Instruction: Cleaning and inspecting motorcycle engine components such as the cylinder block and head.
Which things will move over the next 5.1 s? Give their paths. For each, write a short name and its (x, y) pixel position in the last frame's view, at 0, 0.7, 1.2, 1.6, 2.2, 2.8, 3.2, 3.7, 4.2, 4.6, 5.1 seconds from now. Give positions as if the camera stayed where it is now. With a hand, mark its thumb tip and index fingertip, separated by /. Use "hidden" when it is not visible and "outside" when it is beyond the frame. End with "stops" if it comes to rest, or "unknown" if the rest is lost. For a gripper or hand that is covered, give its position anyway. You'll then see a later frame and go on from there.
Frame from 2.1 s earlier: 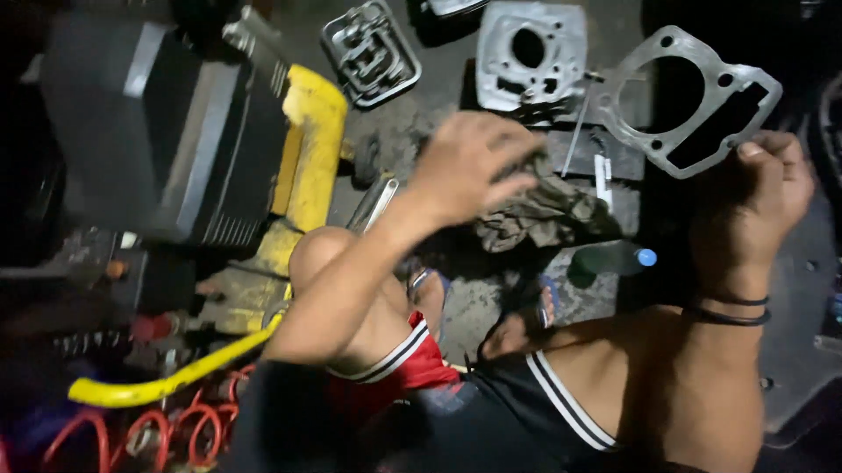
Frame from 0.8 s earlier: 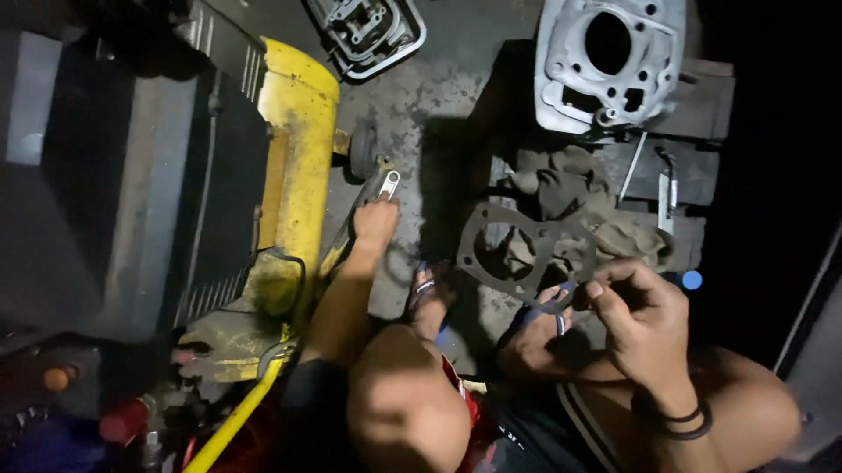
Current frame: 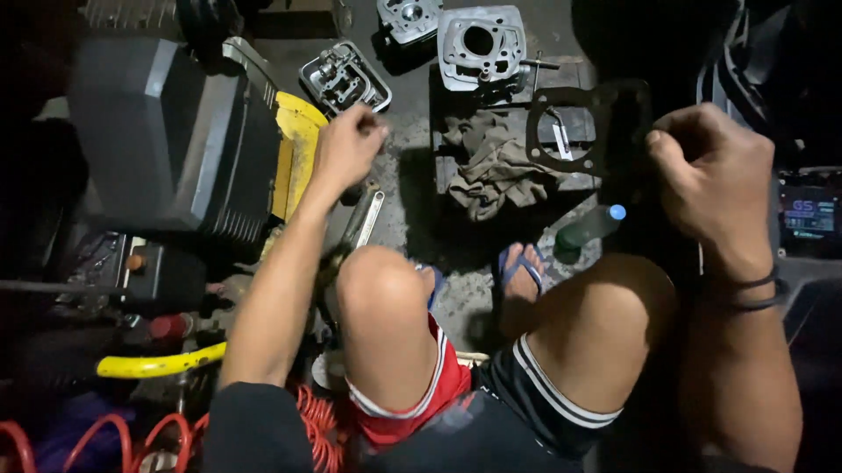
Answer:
flat metal cylinder gasket: (588, 127) (539, 117) (500, 159) (502, 159) (501, 156) (502, 152) (501, 155) (512, 158) (508, 148) (515, 150) (515, 150)
finned aluminium cylinder block: (482, 50) (482, 50) (480, 54) (483, 53) (484, 61) (481, 63) (477, 68) (485, 57) (484, 50) (484, 44) (488, 52)
left hand: (383, 132)/(376, 126) (471, 69)/(465, 58) (479, 97)/(473, 96) (481, 89)/(474, 89) (483, 103)/(473, 104) (478, 109)/(467, 115) (472, 112)/(465, 107) (457, 102)/(454, 88) (449, 94)/(441, 88) (447, 93)/(436, 89) (466, 117)/(454, 79)
right hand: (661, 138)/(665, 133) (593, 102)/(588, 100) (532, 130)/(542, 133) (533, 130)/(541, 129) (528, 121)/(534, 118) (530, 118)/(531, 110) (531, 124)/(535, 119) (498, 112)/(498, 92) (498, 95)/(501, 94) (515, 63)/(517, 62) (590, 29)/(592, 19)

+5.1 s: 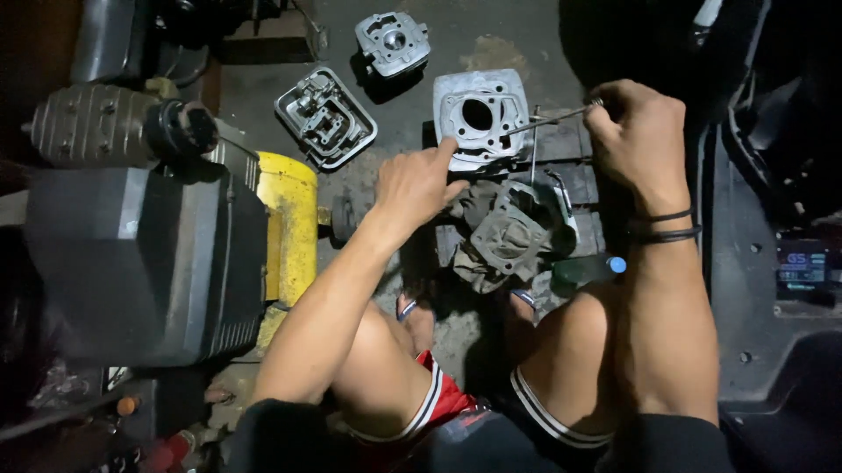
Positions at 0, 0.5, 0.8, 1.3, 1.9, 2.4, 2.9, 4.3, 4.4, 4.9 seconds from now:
finned aluminium cylinder block: (482, 120) (480, 126) (483, 112) (481, 100) (477, 98) (477, 96) (474, 100) (466, 104) stops
long steel bolt: (546, 120) (571, 148) (551, 164) (517, 154) (515, 144) (504, 149) (489, 142) hidden hidden hidden
left hand: (459, 184)/(445, 146) (471, 179)/(463, 140) (478, 132)/(460, 109) (476, 100)/(456, 96) (470, 101)/(451, 99) (469, 100)/(449, 100) (465, 108)/(445, 108) (457, 125)/(442, 114) (457, 128)/(443, 116) (454, 132)/(442, 124)
right hand: (596, 109)/(598, 96) (625, 145)/(617, 139) (603, 153)/(603, 150) (549, 153)/(550, 169) (547, 153)/(534, 167) (518, 164)/(513, 172) (500, 136)/(499, 140) (490, 152)/(483, 149) (493, 147)/(486, 143) (476, 136)/(472, 148)

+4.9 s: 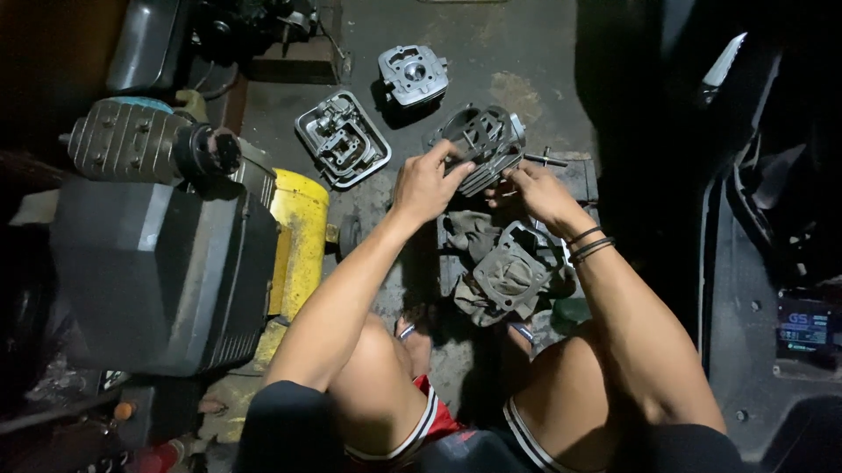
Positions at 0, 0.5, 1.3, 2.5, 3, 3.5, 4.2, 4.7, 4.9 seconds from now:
finned aluminium cylinder block: (480, 148) (482, 150) (485, 148) (491, 143) (493, 145) (493, 151) stops
left hand: (468, 170)/(458, 161) (457, 160)/(459, 157) (434, 171)/(451, 166) (485, 192)/(476, 149) (476, 192)/(476, 152) (477, 190)/(472, 154) (491, 196)/(481, 156) (506, 185)/(488, 154) (506, 187)/(491, 155)
right hand: (490, 176)/(485, 186) (516, 177)/(512, 190) (528, 177)/(519, 191) (522, 183)/(515, 200) (524, 184)/(516, 204) (528, 182)/(524, 201) (530, 190)/(525, 210) (527, 193)/(519, 210) (528, 191)/(518, 205)

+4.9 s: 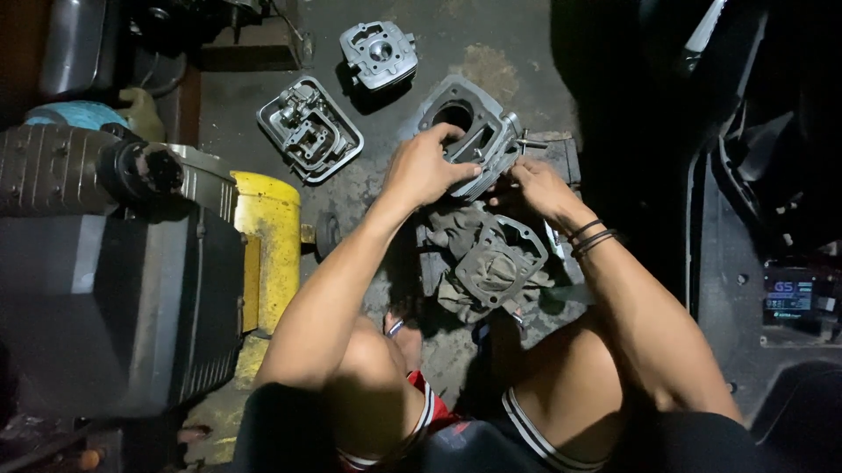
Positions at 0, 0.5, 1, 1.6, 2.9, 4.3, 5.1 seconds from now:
flat metal cylinder gasket: (500, 261) (500, 261) (504, 266) (442, 131) (451, 146) (457, 140) (458, 138)
left hand: (477, 173)/(459, 138) (465, 155)/(451, 154) (502, 234)/(499, 230) (439, 136)/(430, 158) (467, 159)/(449, 148) (459, 156)/(467, 142) (465, 156)/(474, 148)

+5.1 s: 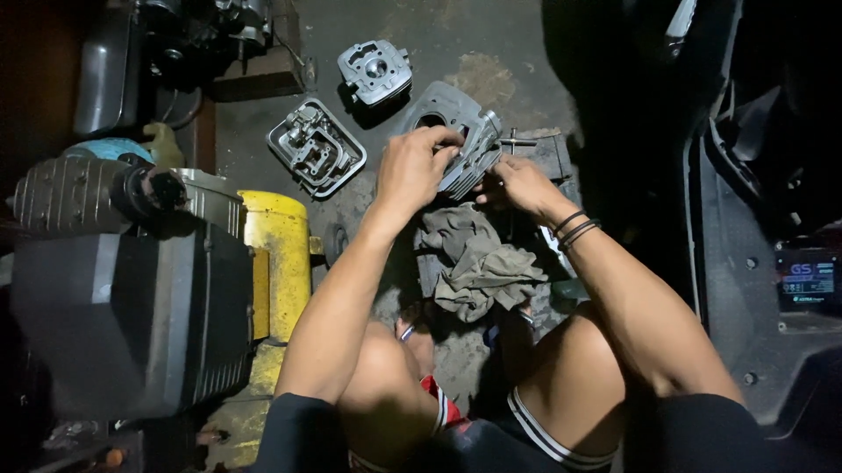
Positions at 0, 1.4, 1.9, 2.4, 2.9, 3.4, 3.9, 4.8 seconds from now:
left hand: (451, 154)/(460, 145) (419, 138)/(413, 109) (436, 125)/(416, 100) (426, 133)/(412, 101) (448, 144)/(433, 147) (445, 157)/(452, 151) (462, 151)/(444, 144) (438, 194)/(383, 121)
right hand: (493, 167)/(482, 176) (484, 173)/(478, 190) (481, 173)/(473, 189) (482, 172)/(474, 189) (478, 176)/(470, 188) (481, 176)/(471, 185) (480, 171)/(473, 181) (493, 178)/(482, 192)

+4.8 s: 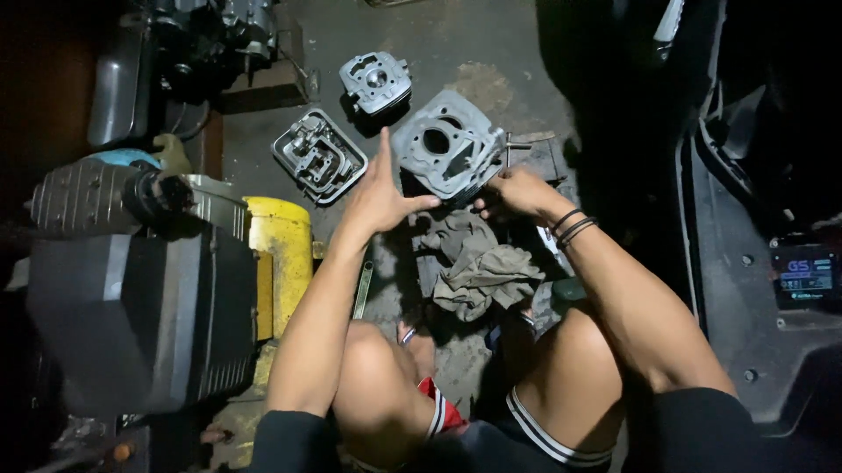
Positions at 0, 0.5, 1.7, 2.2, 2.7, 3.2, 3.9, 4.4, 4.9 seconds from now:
dirty grey rag: (479, 267) (479, 267) (454, 267) (457, 264) (452, 265) (430, 256) (455, 280) (470, 268) (475, 270)
left hand: (437, 197)/(383, 128) (440, 202)/(396, 135) (438, 244)/(440, 233) (445, 253)/(406, 186) (457, 244)/(429, 195) (382, 186)/(356, 167) (470, 263)/(440, 271) (427, 244)/(427, 239) (426, 231)/(434, 225)
right hand: (490, 181)/(480, 195) (486, 196)/(492, 200) (477, 245)/(475, 236) (477, 241)/(475, 227) (443, 254)/(447, 255) (439, 273)/(438, 258) (485, 259)/(483, 250) (544, 254)/(532, 240) (549, 260)/(537, 256)

